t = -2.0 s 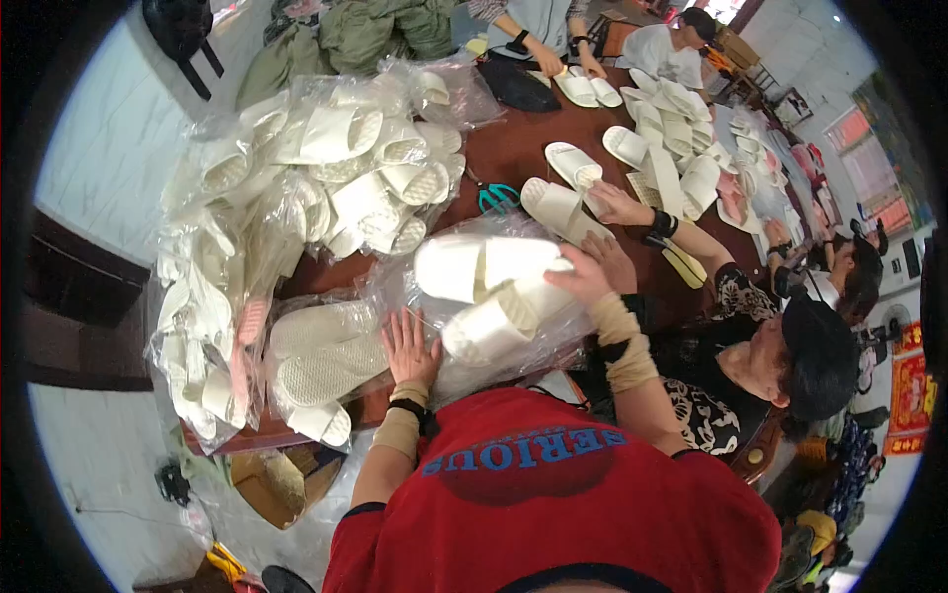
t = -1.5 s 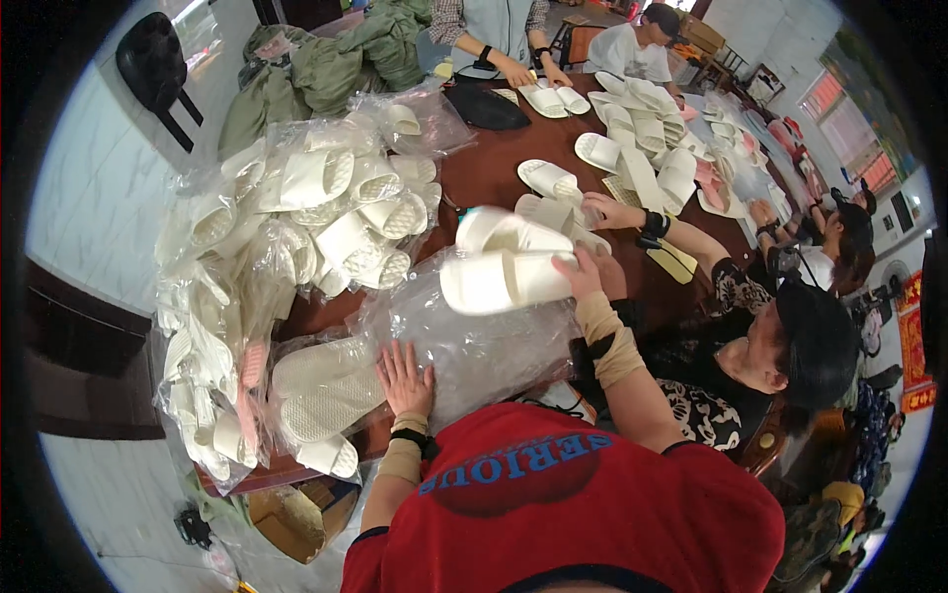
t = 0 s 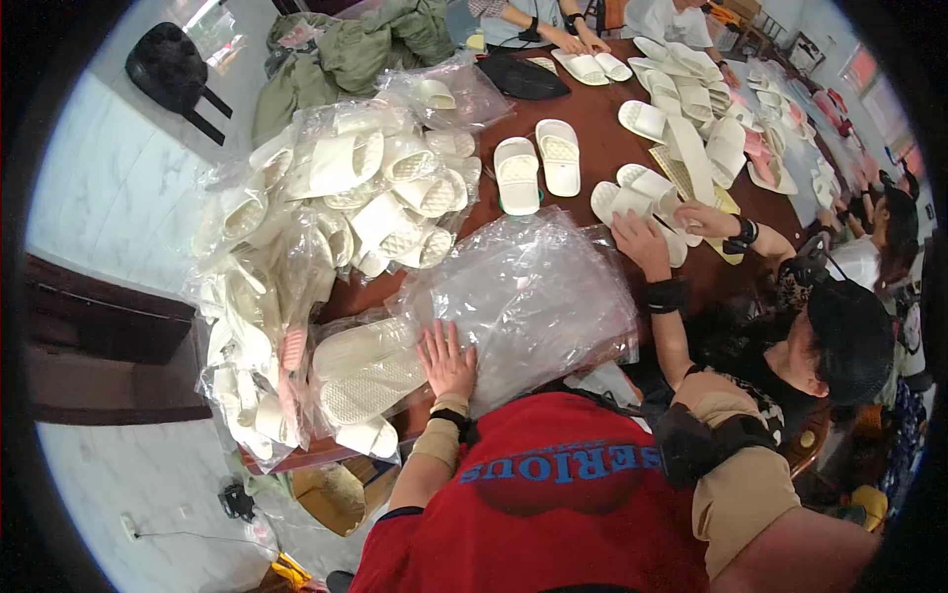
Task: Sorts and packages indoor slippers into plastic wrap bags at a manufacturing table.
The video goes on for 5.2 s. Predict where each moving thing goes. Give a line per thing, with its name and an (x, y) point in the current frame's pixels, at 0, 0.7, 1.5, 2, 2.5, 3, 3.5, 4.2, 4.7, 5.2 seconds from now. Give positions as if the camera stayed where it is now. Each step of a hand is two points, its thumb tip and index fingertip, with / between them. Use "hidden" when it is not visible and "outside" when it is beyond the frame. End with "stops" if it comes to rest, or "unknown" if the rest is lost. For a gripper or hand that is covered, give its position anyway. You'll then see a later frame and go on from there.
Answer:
pair of white slippers: (367, 371) (367, 371) (367, 371) (367, 371) (367, 371) (367, 371) (367, 371) (362, 321) (482, 289) (474, 288)
clear plastic bag: (367, 368) (367, 368) (367, 368) (367, 368) (367, 368) (367, 368) (367, 368) (370, 320) (475, 292) (467, 291)
right hand: (625, 234)/(621, 223) (675, 224)/(648, 215) (623, 186)/(598, 163) (611, 182)/(601, 186) (594, 194)/(577, 194) (542, 320)/(529, 281) (566, 319)/(556, 279) (559, 319)/(551, 279) stops

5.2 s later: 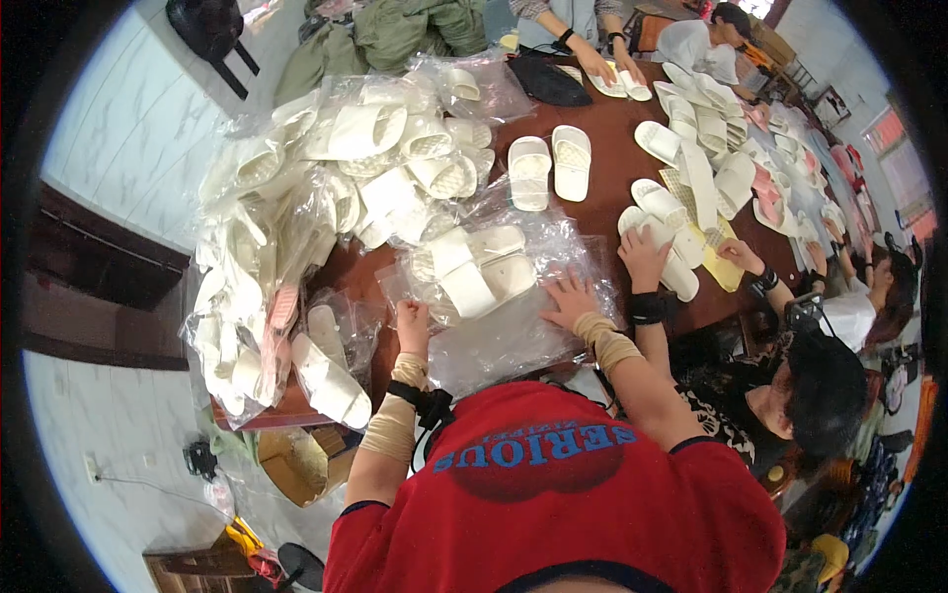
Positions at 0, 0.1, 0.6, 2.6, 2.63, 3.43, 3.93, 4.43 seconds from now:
pair of white slippers: (474, 270) (484, 269) (473, 306) (466, 303) (468, 301) (463, 309) (582, 214) (505, 295)
clear plastic bag: (467, 271) (478, 269) (459, 305) (466, 302) (468, 301) (451, 306) stops
left hand: (429, 304)/(421, 302) (430, 300)/(422, 297) (408, 352)/(394, 342) (406, 308)/(399, 285) (410, 306)/(402, 283) (405, 316)/(395, 298) (404, 317)/(392, 294) (406, 313)/(395, 290)
right hand: (547, 316)/(548, 283) (548, 317)/(550, 284) (554, 315)/(551, 275) (538, 263)/(542, 253) (542, 262)/(547, 254) (492, 278)/(507, 281) (629, 225)/(638, 217) (548, 288)/(557, 285)

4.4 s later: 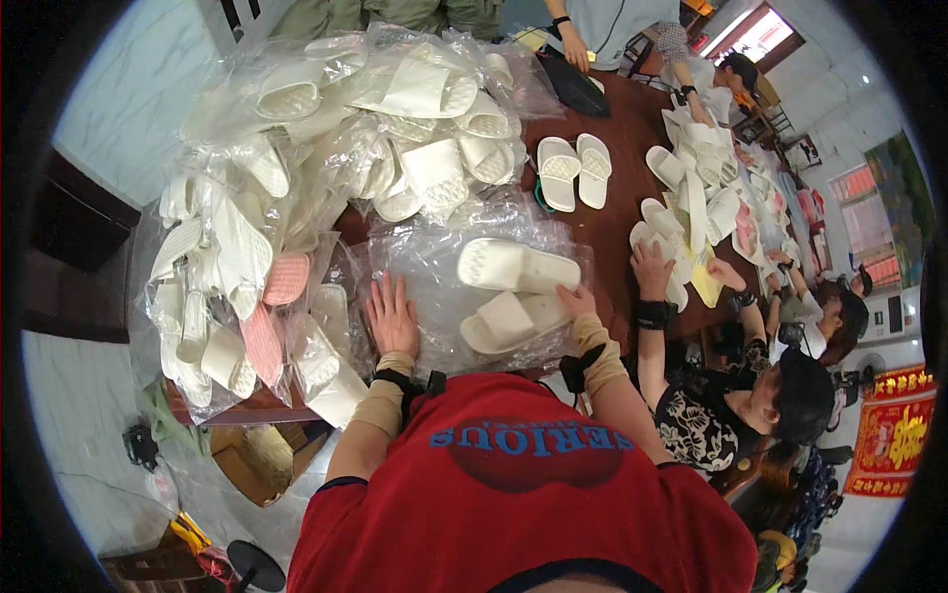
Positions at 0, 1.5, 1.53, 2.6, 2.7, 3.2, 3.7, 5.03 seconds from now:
pair of white slippers: (518, 292) (523, 302) (525, 305) (522, 313) (522, 313) (522, 313) (539, 284) (586, 203)
pair of white slippers: (326, 356) (367, 330) (392, 312) (446, 291) (444, 291) (444, 297) (422, 295) (445, 293)
clear plastic bag: (326, 338) (390, 320) (419, 301) (461, 290) (457, 292) (465, 302) (442, 291) (466, 289)
left hand: (410, 304)/(399, 278) (282, 370)/(297, 361) (310, 361)/(320, 345) (423, 352)/(393, 298) (417, 351)/(389, 299) (404, 351)/(389, 308) (399, 354)/(381, 315) (427, 322)/(415, 287)
right hand: (555, 287)/(560, 285) (562, 294)/(565, 291) (562, 294)/(566, 292) (516, 281)/(513, 265) (499, 288)/(495, 273) (587, 292)/(579, 296) (519, 288)/(514, 283) (552, 304)/(553, 300)

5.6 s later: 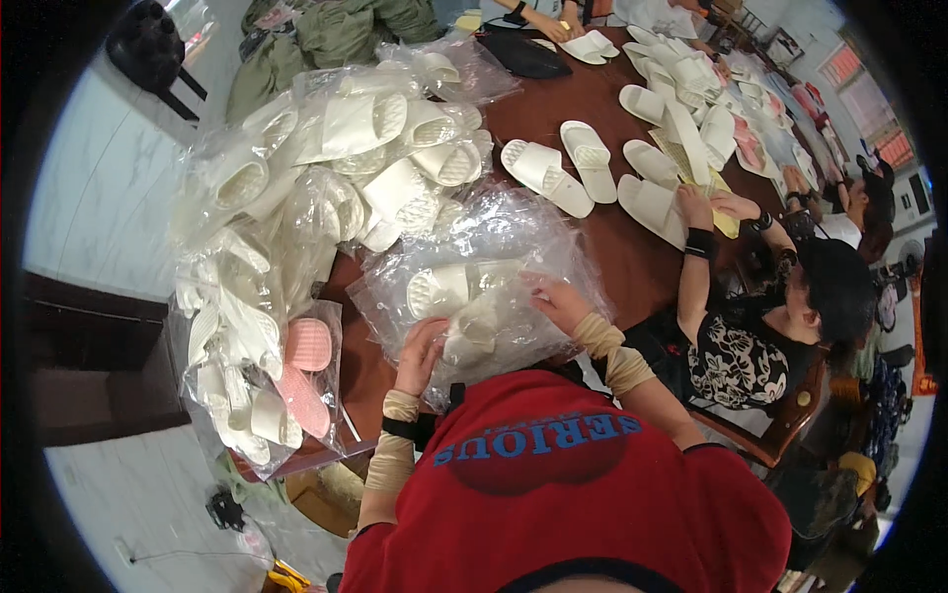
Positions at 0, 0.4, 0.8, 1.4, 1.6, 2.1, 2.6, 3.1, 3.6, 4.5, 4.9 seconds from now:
pair of white slippers: (471, 308) (473, 318) (484, 309) (472, 317) (495, 307) (461, 321) (467, 323) (482, 304) (492, 298) (630, 182) (530, 297)
clear plastic bag: (471, 307) (479, 306) (483, 304) (470, 306) (480, 298) (460, 313) (464, 312) (458, 313) (445, 319) (472, 296) (472, 296)
left hand: (442, 342)/(443, 326) (406, 317)/(399, 304) (416, 277)/(408, 271) (388, 300)/(392, 300) (377, 307)/(375, 302) (381, 309)/(380, 306) (381, 308)/(382, 310) (369, 330)/(356, 319) (368, 361)/(354, 350) (427, 343)/(405, 317) (429, 342)/(408, 316)
right hand: (528, 301)/(529, 294) (574, 263)/(576, 255) (541, 295)/(532, 286) (515, 298)/(513, 280) (536, 289)/(533, 269) (501, 315)/(496, 306) (503, 329)/(507, 324) (530, 312)/(528, 307) (539, 299)/(533, 296) (667, 237)/(666, 223) (572, 286)/(570, 282)

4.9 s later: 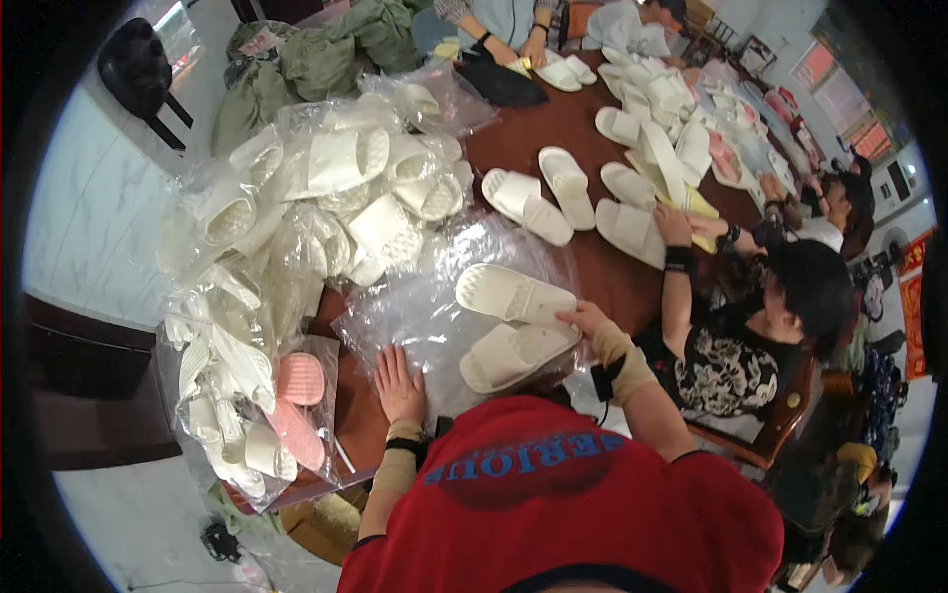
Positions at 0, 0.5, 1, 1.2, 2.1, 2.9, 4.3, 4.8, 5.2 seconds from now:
pair of white slippers: (517, 323) (520, 171) (514, 198) stops
pair of pink slippers: (298, 405) (298, 405) (298, 405) (298, 405) (289, 385) (474, 340) stops
clear plastic bag: (304, 408) (304, 408) (304, 408) (304, 408) (290, 389) (455, 335) stops
left hand: (419, 372)/(397, 347) (419, 374)/(397, 349) (421, 371)/(400, 348) (420, 374)/(395, 350) (290, 415)/(283, 405) (387, 369)/(379, 351) (396, 385)/(381, 368) stops
right hand: (558, 310)/(555, 306) (567, 195)/(554, 201) (555, 335)/(539, 312) (705, 555)/(725, 568) (510, 359)/(496, 327) (515, 348)/(503, 329) (527, 328)/(527, 312) (516, 336)/(517, 310) (507, 342)/(507, 323)

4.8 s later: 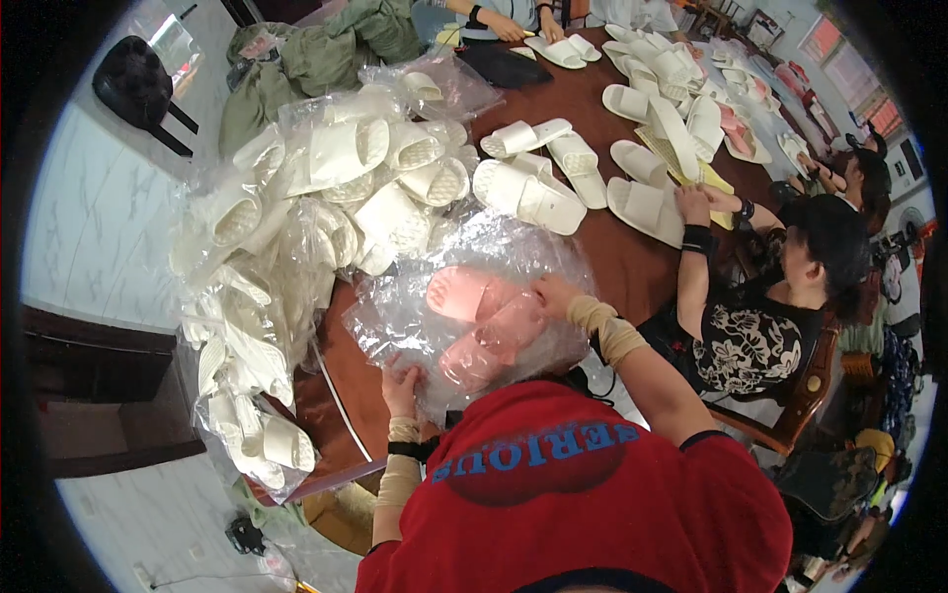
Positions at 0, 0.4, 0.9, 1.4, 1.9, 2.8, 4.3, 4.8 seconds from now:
pair of pink slippers: (487, 322) (486, 328) (517, 295) (580, 250) (512, 307) (519, 307) (521, 229) (521, 229)
clear plastic bag: (465, 323) (467, 323) (474, 319) (468, 315) (463, 312) (459, 320) (424, 344) (421, 345)
right hand: (532, 317)/(533, 291) (523, 325)/(522, 305) (555, 301)/(556, 281) (624, 257)/(626, 246) (553, 284)/(554, 268) (560, 293)/(559, 282) (422, 322)/(389, 302) (427, 322)/(420, 320)

